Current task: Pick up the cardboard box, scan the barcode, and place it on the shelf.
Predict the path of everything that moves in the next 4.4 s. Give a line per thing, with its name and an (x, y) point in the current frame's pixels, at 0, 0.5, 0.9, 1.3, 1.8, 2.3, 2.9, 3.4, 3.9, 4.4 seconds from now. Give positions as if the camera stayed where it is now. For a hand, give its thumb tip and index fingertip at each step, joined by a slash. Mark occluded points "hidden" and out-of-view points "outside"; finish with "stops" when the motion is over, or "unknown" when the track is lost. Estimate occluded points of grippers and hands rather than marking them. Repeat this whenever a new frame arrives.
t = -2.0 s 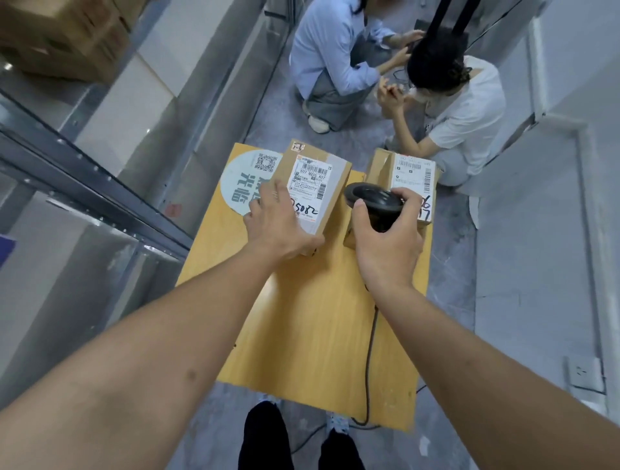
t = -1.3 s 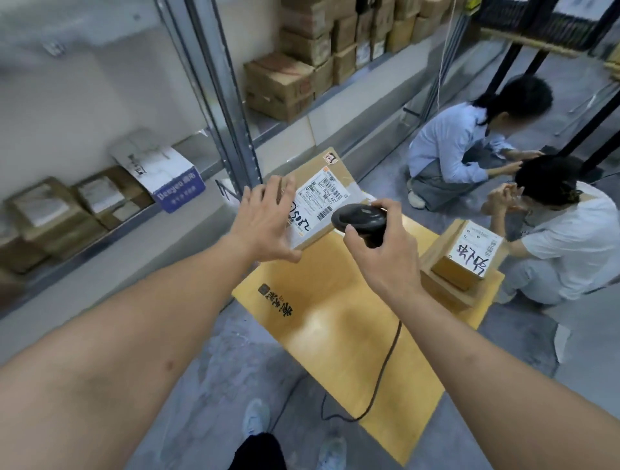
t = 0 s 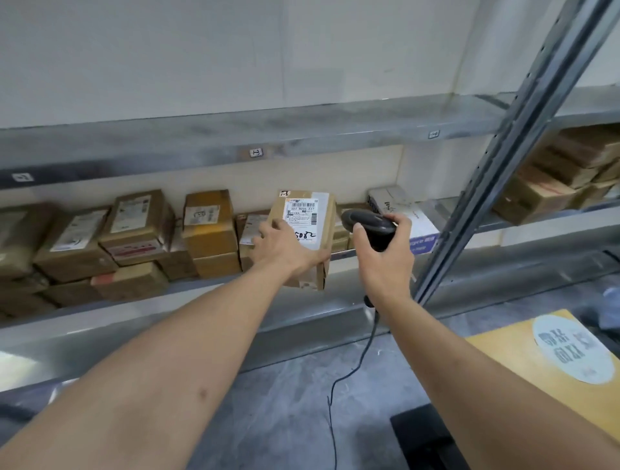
black corded barcode scanner: (370, 227) (327, 200) (320, 196) (337, 199) (415, 255) outside outside outside outside outside
cardboard box with white tape and label marked 2205: (301, 228) (265, 215) (256, 204) (254, 211) stops
left hand: (333, 251)/(277, 222) (301, 223)/(248, 211) (290, 204)/(259, 198) (298, 216)/(287, 200) (361, 254)/(357, 235) (516, 366)/(509, 330) outside outside outside outside
right hand: (359, 226)/(382, 215) (317, 201)/(331, 190) (314, 198)/(324, 187) (328, 201)/(341, 190) (404, 249)/(429, 247) outside outside outside outside outside

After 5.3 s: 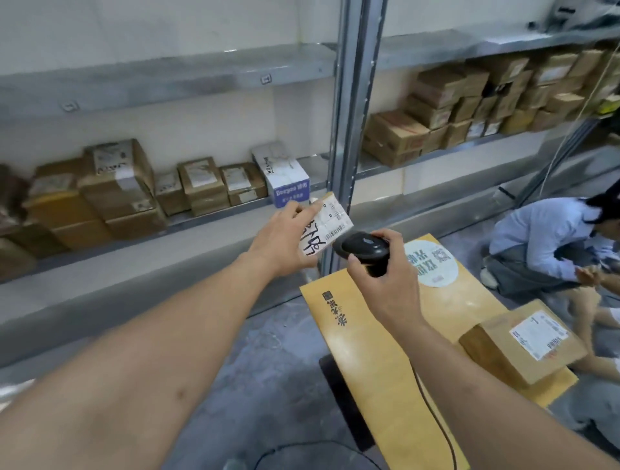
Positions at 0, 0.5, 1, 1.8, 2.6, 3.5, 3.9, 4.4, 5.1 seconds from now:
black corded barcode scanner: (364, 250) (243, 175) (198, 138) (197, 139) (215, 141) (362, 265) (486, 375) (597, 429) (596, 404)
small cardboard box with handwritten white label: (323, 224) (215, 172) (171, 149) (160, 155) (162, 161) stops
left hand: (320, 260)/(316, 201) (230, 189)/(202, 158) (185, 156)/(168, 145) (175, 157)/(158, 149) (197, 153)/(190, 144) (331, 257)/(338, 232) (433, 347)/(432, 314) (522, 384)/(511, 349) (545, 390)/(511, 323)
right hand: (352, 260)/(371, 238) (230, 178)/(252, 165) (186, 138)/(205, 129) (189, 141)/(203, 134) (205, 139)/(223, 133) (351, 257)/(380, 263) (476, 364)/(506, 375) (586, 415)/(619, 434) (584, 392)/(617, 410)

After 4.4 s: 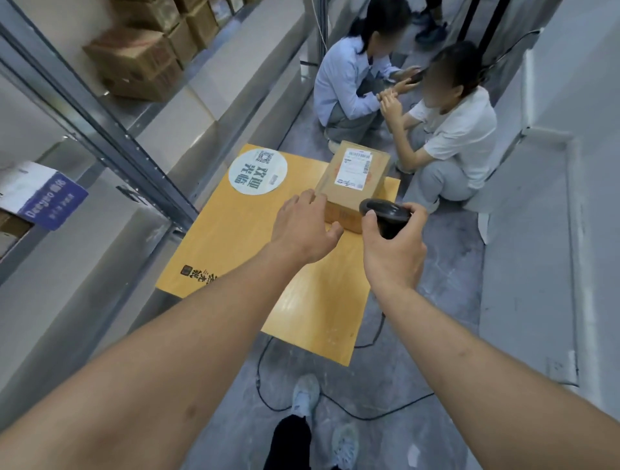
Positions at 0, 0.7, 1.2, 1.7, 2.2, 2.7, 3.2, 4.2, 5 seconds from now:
black corded barcode scanner: (387, 216) (396, 194) (373, 208) (318, 228) (237, 263) (62, 283) outside outside outside
brown cardboard box with white label and orange print: (353, 182) (353, 183) (333, 197) (259, 219) (196, 236) (53, 248) outside outside outside
left hand: (338, 223)/(322, 200) (375, 208)/(333, 176) (329, 244)/(312, 177) (237, 286)/(227, 191) (175, 321)/(129, 223) (62, 316)/outside outside outside outside
right hand: (374, 212)/(400, 207) (385, 191)/(408, 187) (362, 210)/(381, 198) (308, 242)/(322, 212) (227, 283)/(240, 242) (36, 290)/(65, 259) outside outside outside

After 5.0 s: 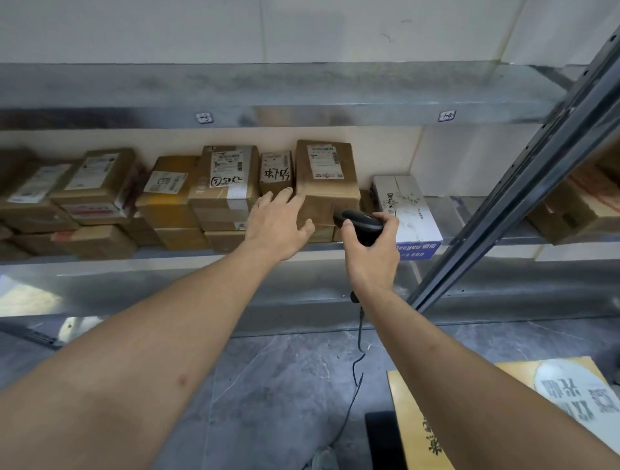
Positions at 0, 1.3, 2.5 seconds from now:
black corded barcode scanner: (360, 226) (298, 284) (295, 268)
left hand: (311, 219)/(300, 191) (267, 298)/(260, 280) (277, 275)/(273, 261)
right hand: (349, 221)/(372, 215) (289, 282)/(305, 278) (289, 264)/(302, 262)

